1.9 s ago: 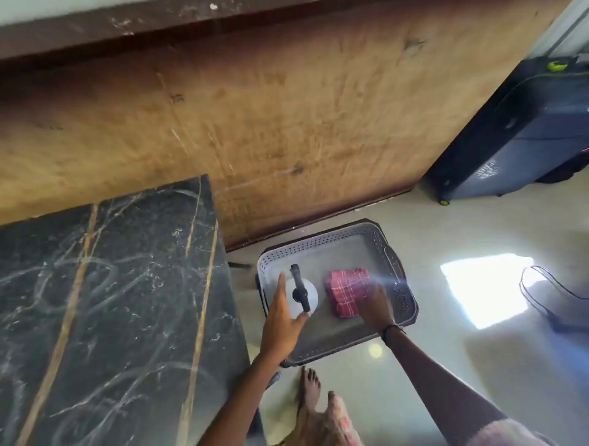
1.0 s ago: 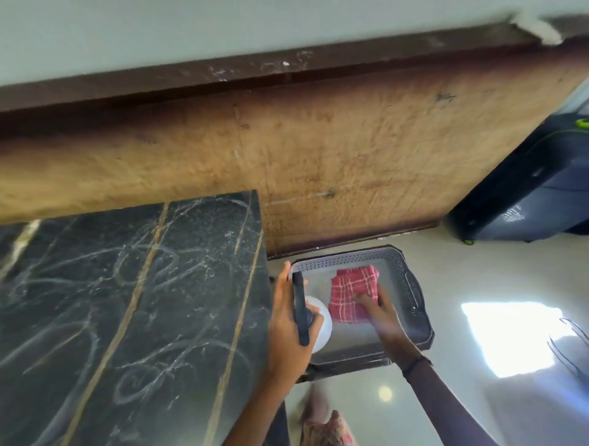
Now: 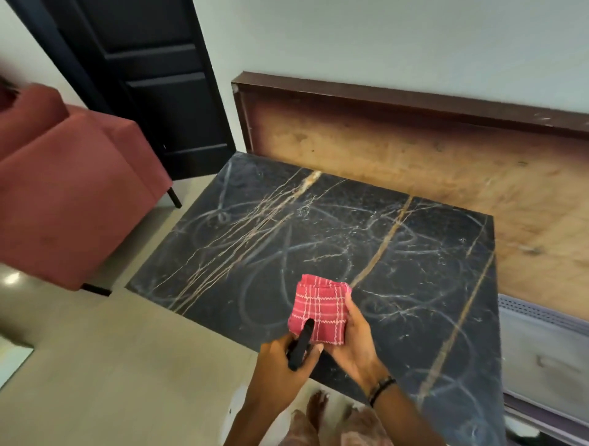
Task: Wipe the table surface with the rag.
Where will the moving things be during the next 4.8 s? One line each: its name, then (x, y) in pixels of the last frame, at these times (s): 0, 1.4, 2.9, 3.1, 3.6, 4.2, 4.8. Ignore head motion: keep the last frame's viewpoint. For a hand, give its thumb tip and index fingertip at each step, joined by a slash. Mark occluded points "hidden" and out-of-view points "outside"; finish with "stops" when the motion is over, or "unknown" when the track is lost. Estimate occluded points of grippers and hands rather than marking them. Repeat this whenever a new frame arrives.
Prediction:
white spray bottle with black nozzle: (267, 391) (204, 349) (49, 297) (51, 287) (67, 283) (71, 279) (81, 265)
red checked rag: (319, 309) (267, 277) (164, 271) (163, 287) (162, 268) (164, 252) (187, 231)
left hand: (321, 347)/(311, 346) (245, 289)/(246, 308) (68, 257)/(78, 267) (66, 248)/(86, 265) (87, 245)/(99, 261) (94, 244)/(101, 259) (104, 232)/(110, 247)
right hand: (345, 294)/(320, 294) (295, 258)/(263, 266) (152, 268)/(162, 254) (151, 297)/(156, 279) (146, 273)/(156, 260) (149, 257)/(159, 244) (175, 234)/(185, 222)

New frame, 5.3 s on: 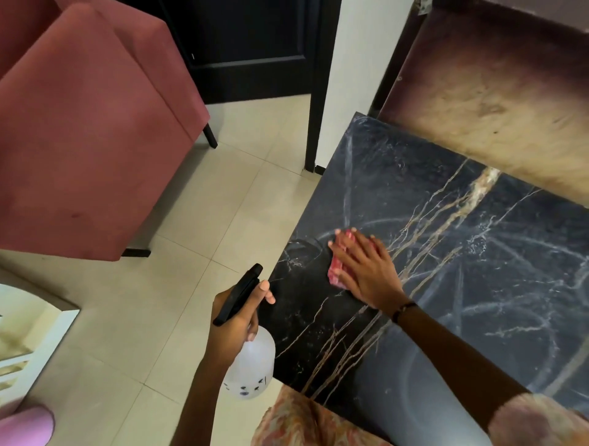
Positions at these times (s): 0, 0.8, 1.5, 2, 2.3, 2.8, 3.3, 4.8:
white spray bottle with black nozzle: (248, 345) (267, 300) (291, 265) (310, 239) (324, 217) (340, 205) (347, 214) (394, 256)
red checked rag: (348, 260) (341, 201) (349, 165) (396, 157) (350, 153) (393, 136) (457, 168) (493, 179)
left hand: (267, 283)/(271, 298) (285, 246)/(289, 261) (311, 214)/(312, 233) (330, 194)/(331, 211) (347, 170)/(345, 187) (367, 160)/(362, 177) (372, 189)/(369, 184) (413, 228)/(427, 228)
right hand: (336, 269)/(335, 242) (332, 206)/(336, 186) (342, 169)/(347, 153) (388, 160)/(391, 146) (342, 159)/(345, 143) (386, 133)/(392, 122) (450, 167)/(455, 153) (480, 186)/(488, 169)

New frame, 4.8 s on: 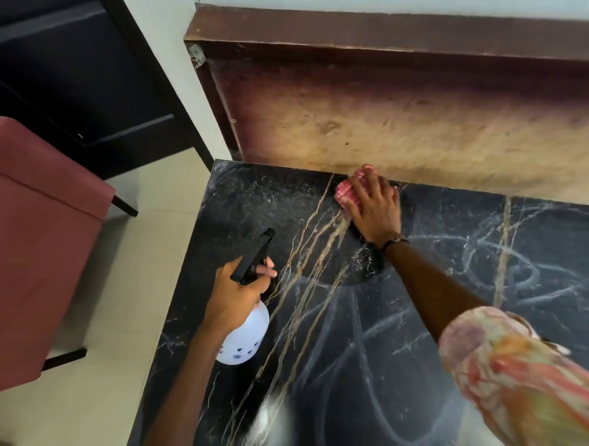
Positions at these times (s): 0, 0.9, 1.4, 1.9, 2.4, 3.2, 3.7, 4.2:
white spray bottle with black nozzle: (246, 315) (247, 401) outside outside outside outside outside outside
red checked rag: (357, 189) (334, 313) (301, 296) (310, 266) (341, 326) (347, 347) (349, 441) outside
left hand: (265, 275)/(274, 274) (264, 349)/(275, 338) (257, 392)/(266, 381) (250, 394)/(256, 386) (228, 406)/(234, 400) (222, 444)/(230, 439) outside outside
right hand: (346, 200)/(353, 179) (331, 339)/(326, 305) (295, 319)/(294, 290) (301, 287)/(306, 257) (333, 350)/(333, 312) (330, 370)/(344, 332) outside/(339, 425) outside

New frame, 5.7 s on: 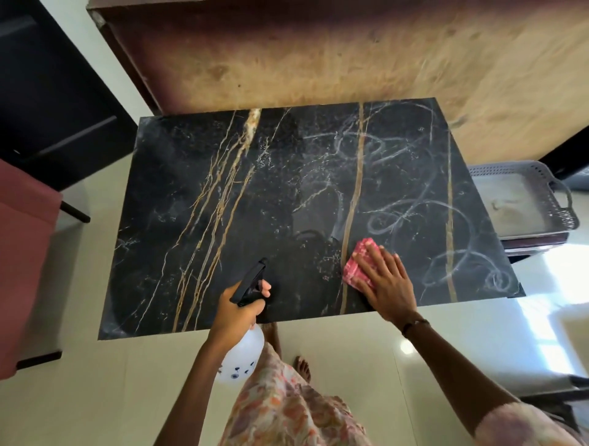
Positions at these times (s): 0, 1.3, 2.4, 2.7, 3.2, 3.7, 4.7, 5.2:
white spray bottle with black nozzle: (242, 337) (268, 246) (271, 200) (268, 189) (267, 173) (266, 164) (265, 161) (281, 169)
red checked rag: (363, 263) (351, 193) (327, 187) (337, 136) (344, 134) (310, 141) (338, 108) (347, 144)
left hand: (256, 304)/(267, 295) (281, 223)/(291, 210) (284, 179)/(293, 169) (282, 169)/(289, 155) (281, 154)/(288, 142) (278, 146)/(286, 133) (277, 144)/(286, 130) (299, 151)/(306, 143)
right hand: (357, 279)/(359, 254) (347, 202)/(346, 186) (327, 200)/(320, 183) (331, 145)/(334, 132) (341, 142)/(341, 131) (310, 152)/(302, 138) (333, 113)/(336, 105) (347, 156)/(339, 142)

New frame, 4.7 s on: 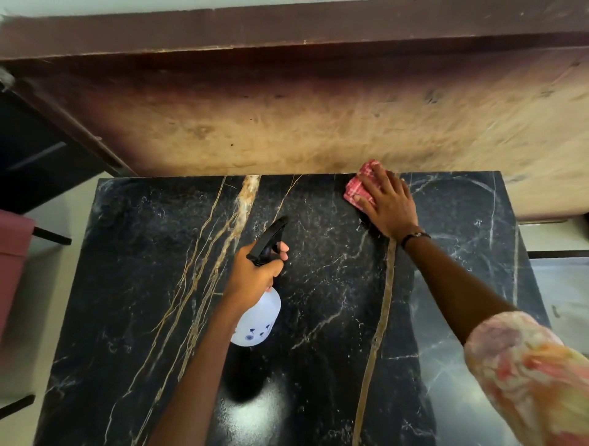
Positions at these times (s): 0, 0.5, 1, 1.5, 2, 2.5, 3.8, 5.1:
white spray bottle with black nozzle: (255, 300) (277, 313) (351, 303) (404, 292) (399, 283) (400, 283) (467, 341) outside
red checked rag: (365, 186) (375, 249) (383, 264) (415, 221) (431, 186) (450, 204) (512, 246) (513, 306)
left hand: (275, 266)/(288, 251) (306, 276)/(317, 267) (368, 263)/(383, 256) (420, 255)/(435, 245) (415, 246)/(422, 235) (414, 248)/(423, 239) (480, 303)/(503, 294) (467, 425)/(474, 410)
right hand: (358, 197)/(363, 177) (373, 269)/(364, 242) (382, 288)/(372, 260) (410, 240)/(407, 219) (423, 196)/(423, 175) (449, 218)/(443, 200) (510, 265)/(501, 239) (513, 330)/(503, 299)

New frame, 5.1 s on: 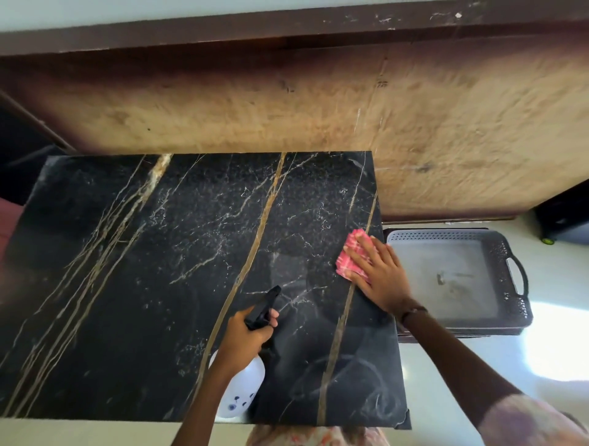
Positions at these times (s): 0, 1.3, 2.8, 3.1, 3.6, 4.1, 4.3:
white spray bottle with black nozzle: (239, 371) (207, 423) outside outside outside outside outside
red checked rag: (355, 255) (339, 287) (288, 340) (298, 401) (253, 402) (303, 369) (330, 400)
left hand: (269, 328)/(278, 317) (241, 372)/(250, 366) (222, 444)/(234, 439) outside/(223, 440) outside (244, 440)/(258, 433) (260, 432)/(275, 423)
right hand: (351, 273)/(351, 250) (332, 305)/(335, 279) (274, 364)/(282, 330) (295, 429)/(288, 393) (254, 429)/(244, 396) (295, 398)/(296, 363) (327, 429)/(319, 393)

